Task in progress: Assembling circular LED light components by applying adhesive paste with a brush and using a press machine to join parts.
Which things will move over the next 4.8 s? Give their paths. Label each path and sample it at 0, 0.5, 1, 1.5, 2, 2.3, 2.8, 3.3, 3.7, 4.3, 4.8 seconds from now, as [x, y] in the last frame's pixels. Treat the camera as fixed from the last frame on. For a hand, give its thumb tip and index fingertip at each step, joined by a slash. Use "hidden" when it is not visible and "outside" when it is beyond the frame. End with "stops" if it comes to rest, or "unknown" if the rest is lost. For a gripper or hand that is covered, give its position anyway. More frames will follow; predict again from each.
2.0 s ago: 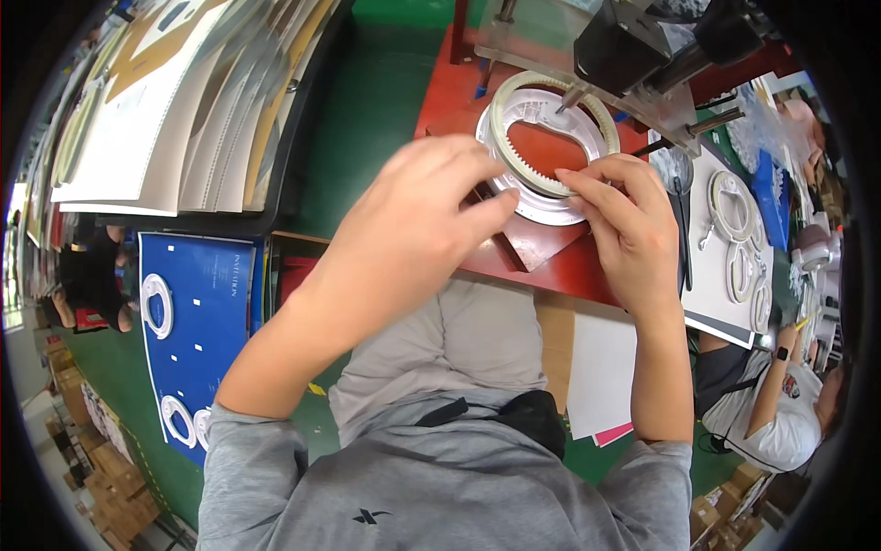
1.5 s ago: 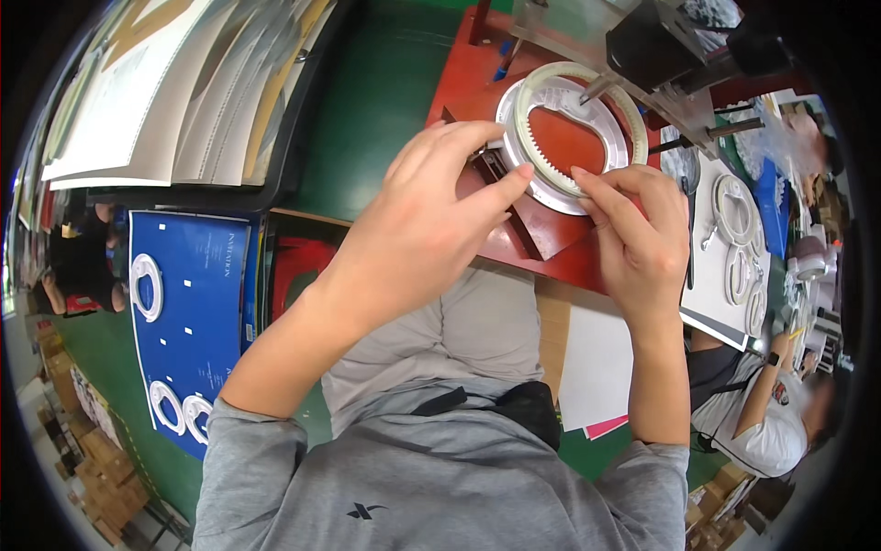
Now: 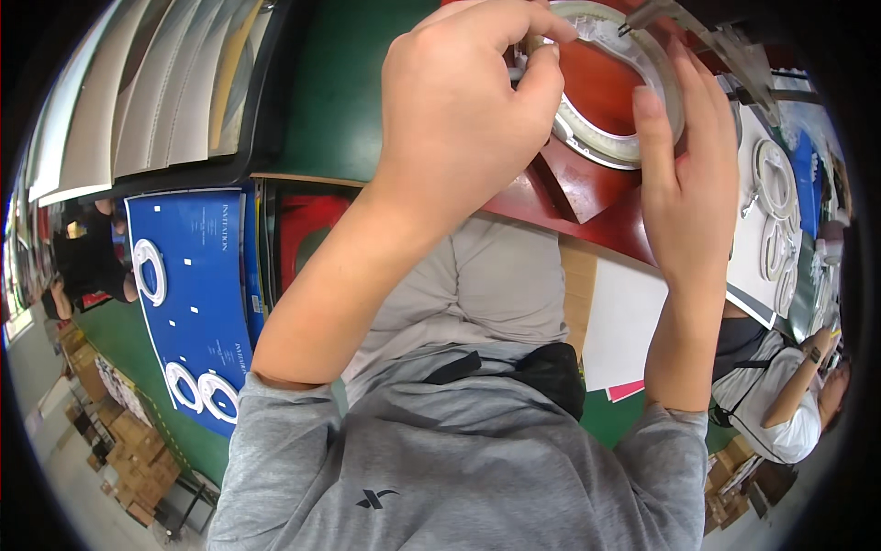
cream toothed ring with strap and clasp: [608, 80] [603, 77] [602, 81] [578, 79] [597, 216] [611, 279] [780, 292] [778, 256] hidden hidden hidden
white round housing: [603, 90] [603, 90] [604, 85] [582, 81] [597, 216] [607, 276] [778, 290] [777, 255] hidden hidden hidden
left hand: [546, 47]/[550, 25] [557, 52]/[554, 30] [564, 59]/[529, 9] [524, 47]/[490, 20] [529, 288]/[534, 215] [547, 348]/[563, 286] [552, 396]/[557, 388] [570, 461]/[561, 463] [614, 448]/[585, 454] [198, 258]/[199, 249] [173, 270]/[159, 254]
right hand: [641, 97]/[656, 48] [614, 82]/[651, 36] unknown

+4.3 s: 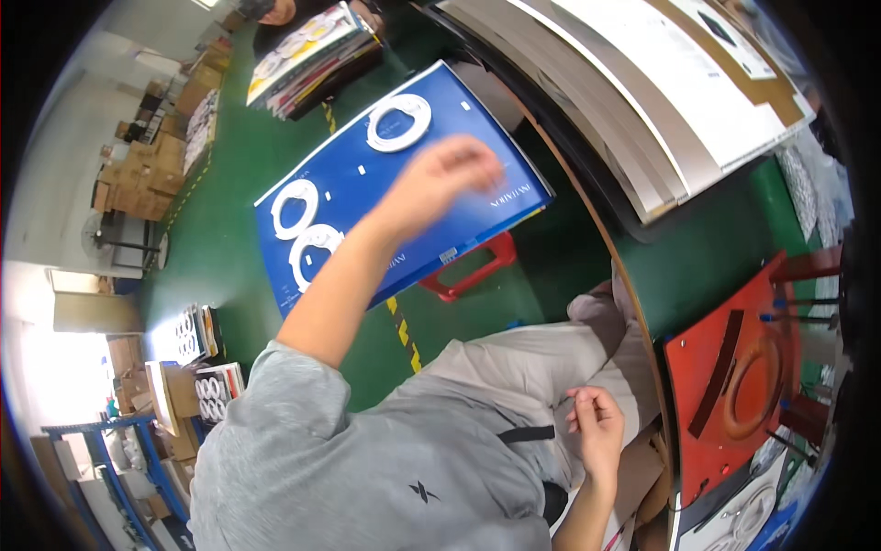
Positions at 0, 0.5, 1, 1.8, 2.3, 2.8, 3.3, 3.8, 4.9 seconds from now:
white round housing: [398, 123] [442, 143] [737, 391] [754, 383] stops
cream toothed ring with strap and clasp: outside outside outside outside outside [537, 224] [513, 344] [551, 360] [599, 406]
left hand: [482, 186]/[486, 182] [445, 159]/[449, 136] [704, 433]/[728, 437] [701, 430]/[734, 435] outside [537, 276]/[472, 233] [546, 307]/[522, 329] [541, 326]/[536, 333] [557, 396]/[565, 377]
right hand: [580, 392]/[570, 395] [586, 389]/[574, 393] [567, 399]/[559, 404] [556, 388]/[549, 385] [550, 390]/[541, 387] [547, 387]/[537, 386] [510, 386]/[511, 378] [575, 380]/[557, 402] [647, 407]/[612, 437]

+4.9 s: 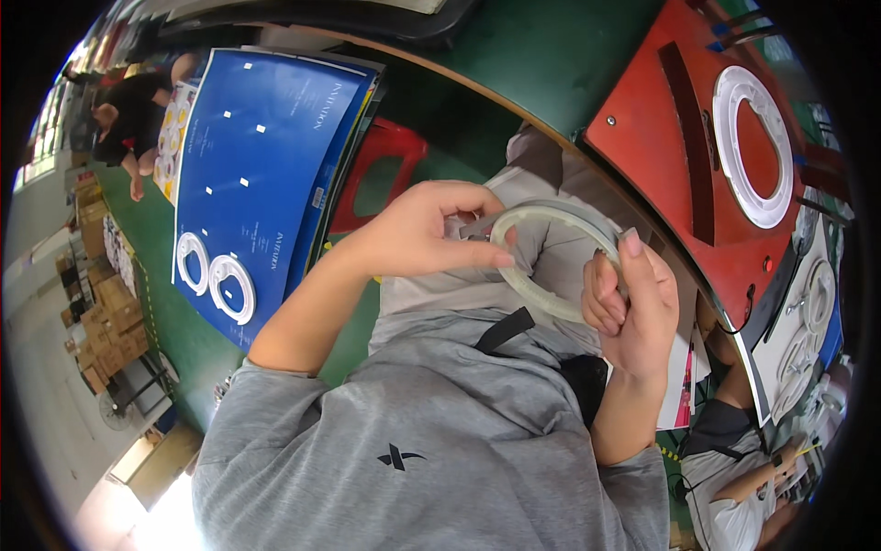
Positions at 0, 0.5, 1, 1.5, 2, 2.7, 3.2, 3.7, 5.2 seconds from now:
cream toothed ring with strap and clasp: [560, 262] [600, 283] [656, 300] [694, 309] [703, 305] [671, 293] [696, 318] [771, 405] [692, 364]
black-handled brush: [787, 299] [787, 299] [787, 299] [787, 299] [787, 299] [800, 235] [804, 266] [751, 308] [790, 299]
left hand: [506, 273]/[506, 245] [514, 266]/[522, 240] [558, 321]/[580, 245] [567, 272]/[587, 229] [619, 274]/[651, 231] [583, 225]/[636, 203] [599, 188]/[668, 180] [694, 233]/[779, 263] [597, 263]/[668, 261]
right hand: [625, 236]/[600, 293] [690, 305]/[648, 334] [741, 330]/[683, 364] [760, 336]/[700, 368] [789, 339]/[767, 315] [800, 268]/[800, 266] [806, 312]/[801, 294] [770, 375]/[777, 349] [778, 346]/[783, 324]

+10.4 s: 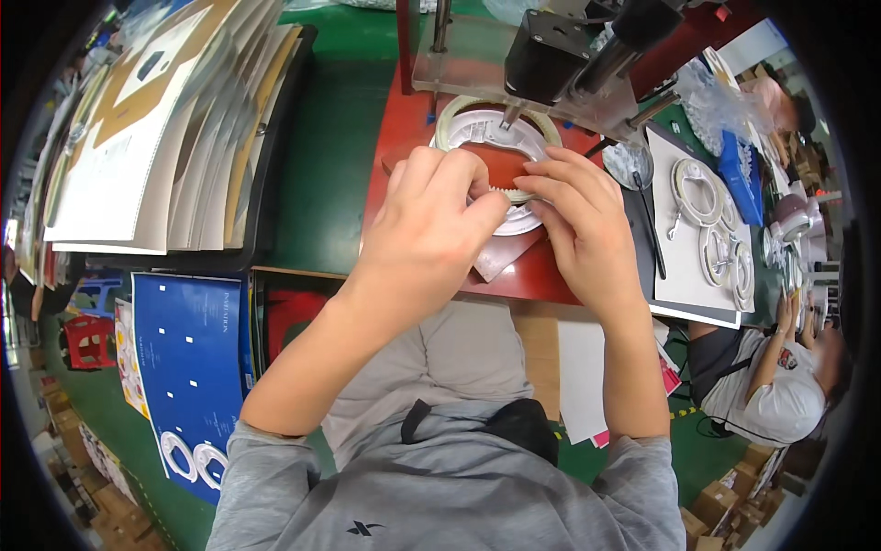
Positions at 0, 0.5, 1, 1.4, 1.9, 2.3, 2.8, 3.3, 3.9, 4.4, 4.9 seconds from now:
white round housing: [496, 168] [496, 168] [496, 168] [496, 168] [496, 168] [496, 168] [496, 168] [496, 168] [496, 168] [471, 167] [495, 179]
cream toothed ring with strap and clasp: [498, 149] [498, 147] [495, 147] [493, 145] [495, 148] [498, 159] [495, 168] [491, 167] [492, 169] [472, 165] [493, 178]
left hand: [487, 223]/[493, 209] [455, 219]/[460, 209] [452, 211]/[449, 203] [454, 218]/[455, 207] [450, 246]/[465, 208] [445, 248]/[462, 205] [442, 172]/[442, 145] [449, 155]/[453, 130] [456, 152]/[459, 134] [433, 150]/[409, 126] [460, 193]/[451, 186]
right hand: [541, 204]/[533, 181] [521, 207]/[513, 187] [519, 206]/[516, 185] [527, 203]/[518, 182] [531, 203]/[523, 182] [518, 219]/[510, 197] [504, 224]/[497, 203] [508, 226]/[496, 197] [508, 159]/[539, 116] unknown

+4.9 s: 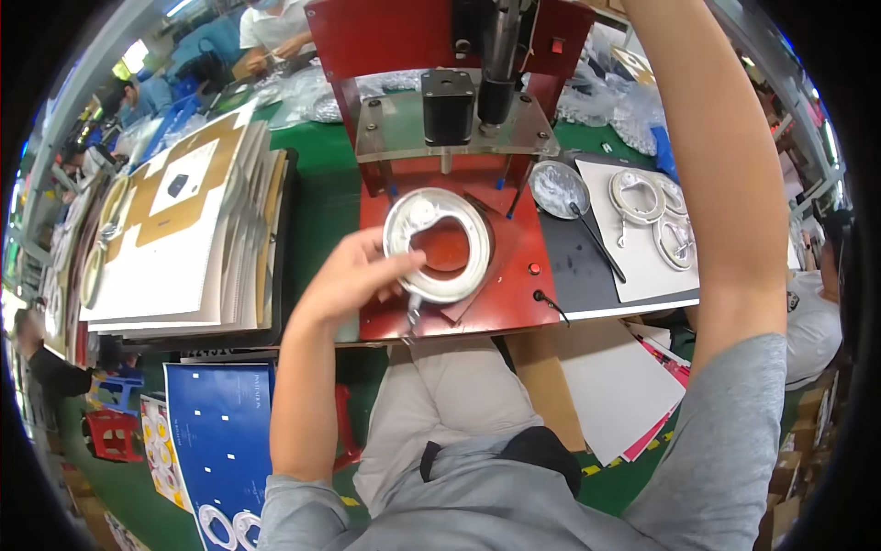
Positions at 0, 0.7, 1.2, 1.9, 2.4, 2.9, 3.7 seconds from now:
white round housing: [438, 245] [514, 326] [699, 290] [646, 277] stops
cream toothed ring with strap and clasp: [438, 245] [515, 323] [701, 289] [646, 277] stops
white round housing: [249, 530] [249, 530] [249, 530] [249, 530] [249, 530] [250, 528] [434, 255]
left hand: [415, 261]/[410, 259] [493, 393]/[496, 357] [490, 413]/[495, 396] [462, 403]/[464, 393] [306, 408]/[303, 408] [280, 526]/[270, 543] [441, 309]/[443, 284]
right hand: outside [566, 337]/[546, 325] [708, 303]/[697, 305] [674, 292]/[673, 296] [501, 408]/[492, 402] [412, 406]/[406, 407] [436, 398]/[429, 391]

